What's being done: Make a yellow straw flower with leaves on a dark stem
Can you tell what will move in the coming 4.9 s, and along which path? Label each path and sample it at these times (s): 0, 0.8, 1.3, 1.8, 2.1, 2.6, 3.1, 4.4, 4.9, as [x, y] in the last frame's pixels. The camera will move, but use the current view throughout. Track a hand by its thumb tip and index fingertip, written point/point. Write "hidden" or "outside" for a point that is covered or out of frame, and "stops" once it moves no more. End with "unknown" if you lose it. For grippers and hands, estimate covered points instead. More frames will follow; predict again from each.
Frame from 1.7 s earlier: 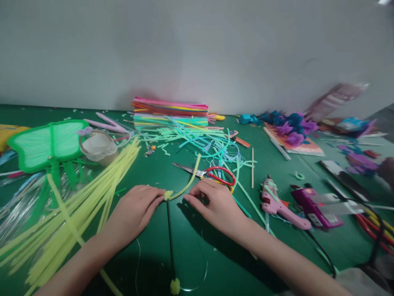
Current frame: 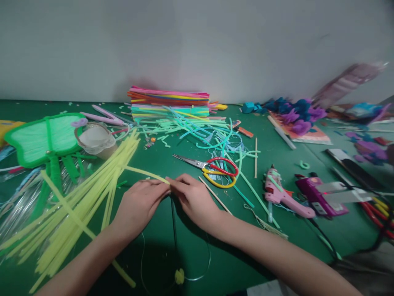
dark stem with wire loop and yellow ends: [175, 232] [177, 224] [176, 229] [177, 228] [176, 228] [178, 226] [176, 223] [177, 225] [177, 226]
yellow pipe cleaner: [148, 173] [143, 178] [145, 174] [144, 175] [164, 156] [127, 184] [127, 192] [134, 175] [134, 175]
left hand: [165, 191]/[170, 189] [169, 188]/[168, 181] [173, 186]/[166, 183] [163, 182]/[163, 177] [155, 185]/[156, 157] [174, 189]/[173, 186] [170, 191]/[173, 190] [172, 188]/[174, 182] [174, 188]/[173, 186]
right hand: [176, 188]/[164, 182] [179, 192]/[176, 179] [172, 200]/[176, 183] [176, 187]/[175, 188] [174, 188]/[173, 189] [178, 186]/[177, 187] [180, 189]/[179, 188] [179, 187]/[175, 180] [178, 187]/[174, 182]

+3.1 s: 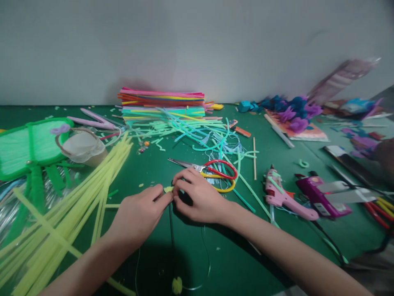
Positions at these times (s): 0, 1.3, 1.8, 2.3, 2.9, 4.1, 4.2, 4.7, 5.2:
dark stem with wire loop and yellow ends: [172, 237] [174, 239] [173, 241] [171, 245] [172, 242] [167, 242] stops
yellow pipe cleaner: [116, 206] [125, 185] [125, 185] [147, 200] [149, 202] [145, 202] [145, 202] [143, 203] [141, 205]
left hand: [166, 200]/[169, 199] [168, 197]/[169, 190] [169, 197]/[169, 194] [170, 195]/[166, 193] [170, 198]/[171, 195] [166, 196]/[167, 193] stops
right hand: [176, 199]/[175, 197] [175, 196]/[170, 188] [174, 195]/[170, 190] [176, 198]/[172, 192] [177, 197]/[175, 198] [175, 195]/[173, 194] [175, 194]/[172, 193] [174, 197]/[172, 198] [167, 190]/[168, 201]

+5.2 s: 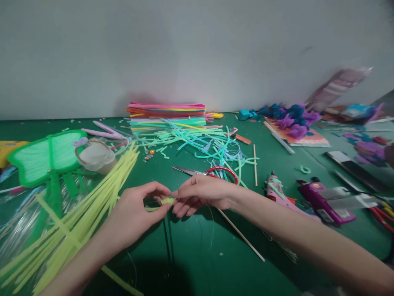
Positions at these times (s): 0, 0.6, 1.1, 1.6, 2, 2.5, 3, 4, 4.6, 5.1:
dark stem with wire loop and yellow ends: [172, 245] [172, 246] [171, 247] [170, 248] [175, 249] [179, 244] [181, 245] [180, 252] [176, 250] [173, 250]
yellow pipe cleaner: [149, 209] [149, 209] [148, 208] [143, 206] [147, 203] [153, 211] [152, 199] [147, 192] [146, 177] [146, 188]
left hand: [172, 202]/[172, 196] [172, 201]/[172, 197] [172, 201]/[171, 197] [164, 205]/[164, 196] [152, 201]/[155, 197] [130, 209]/[135, 209] [144, 206]/[151, 198] [123, 172]/[121, 172] [131, 149]/[134, 155] [158, 192]/[156, 208]
right hand: [172, 195]/[173, 206] [165, 202]/[172, 205] [169, 203]/[173, 207] [172, 202]/[172, 205] [166, 203]/[166, 202] [171, 196]/[172, 199] [173, 196]/[172, 198] [174, 207]/[172, 206] [168, 206]/[167, 205] [164, 205]/[165, 205]

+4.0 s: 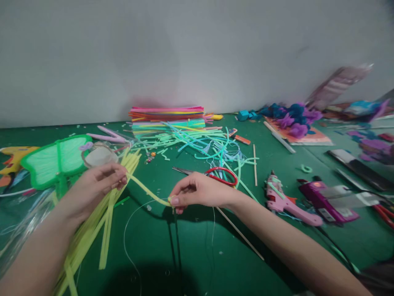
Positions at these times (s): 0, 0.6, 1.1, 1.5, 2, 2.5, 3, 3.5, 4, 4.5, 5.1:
dark stem with wire loop and yellow ends: [178, 247] [174, 246] [172, 246] [170, 246] [172, 248] [169, 248] [169, 249] [172, 248] [170, 248] [173, 248] [184, 243]
yellow pipe cleaner: [148, 192] [147, 177] [146, 188] [148, 179] [143, 190] [147, 180] [128, 207] [137, 214] [180, 223] [185, 217] [204, 218]
left hand: [125, 174]/[123, 174] [133, 152]/[136, 158] [158, 192]/[156, 207] [159, 194]/[158, 204] [162, 210]/[165, 203] [153, 184]/[157, 190] [163, 199]/[160, 204] [165, 203]/[161, 207] [164, 203]/[159, 209] [141, 185]/[160, 195] [151, 198]/[169, 188]
right hand: [173, 206]/[171, 205] [167, 204]/[166, 204] [164, 204]/[165, 205] [159, 207]/[162, 207] [161, 206]/[164, 208] [159, 203]/[164, 205] [165, 194]/[171, 203] [169, 202]/[174, 205] [168, 203]/[171, 205] [187, 186]/[185, 190] [214, 185]/[204, 175]

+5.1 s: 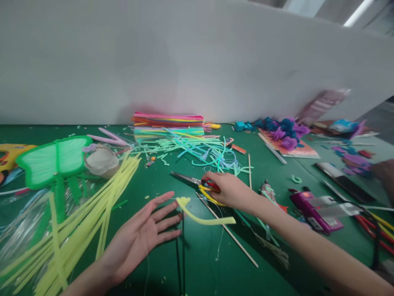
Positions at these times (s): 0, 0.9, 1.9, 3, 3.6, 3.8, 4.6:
dark stem with wire loop and yellow ends: [183, 247] [174, 245] [174, 248] [174, 251] [176, 249] [176, 251] [171, 248]
yellow pipe cleaner: [205, 222] [185, 211] [189, 208] [146, 170] stops
red and yellow handled scissors: [203, 184] [209, 193] [200, 189] [196, 171] [198, 181] stops
left hand: [152, 201]/[170, 192] [148, 196]/[162, 186] [149, 199]/[165, 192] [150, 201]/[167, 198] [151, 202]/[169, 205] [149, 202]/[168, 207] [151, 197]/[157, 198]
right hand: [212, 191]/[203, 181] [222, 194]/[210, 179] [214, 179]/[200, 179] [199, 176]/[201, 169] [169, 201]/[173, 203] [172, 202]/[175, 205] [172, 198]/[175, 207]

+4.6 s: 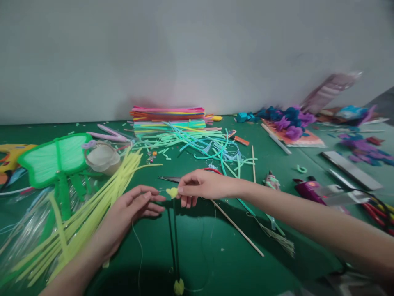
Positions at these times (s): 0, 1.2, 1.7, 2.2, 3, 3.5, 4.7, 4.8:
dark stem with wire loop and yellow ends: [177, 240] [172, 241] [171, 241] [170, 243] [168, 243] [167, 242] [172, 244] [172, 245]
red and yellow handled scissors: [200, 175] [200, 175] [200, 175] [200, 175] [194, 180] [201, 170] [194, 181] [194, 181]
left hand: [155, 191]/[161, 192] [163, 198]/[163, 203] [168, 194]/[167, 202] [167, 195]/[163, 203] [169, 195]/[170, 200] [168, 198]/[169, 197] [168, 203]/[174, 196] [168, 203]/[174, 195]
right hand: [175, 191]/[179, 200] [172, 200]/[175, 200] [173, 198]/[174, 197] [173, 196]/[176, 199] [210, 181]/[206, 172] [204, 178]/[203, 167] [204, 175]/[194, 174] [204, 174]/[194, 173]

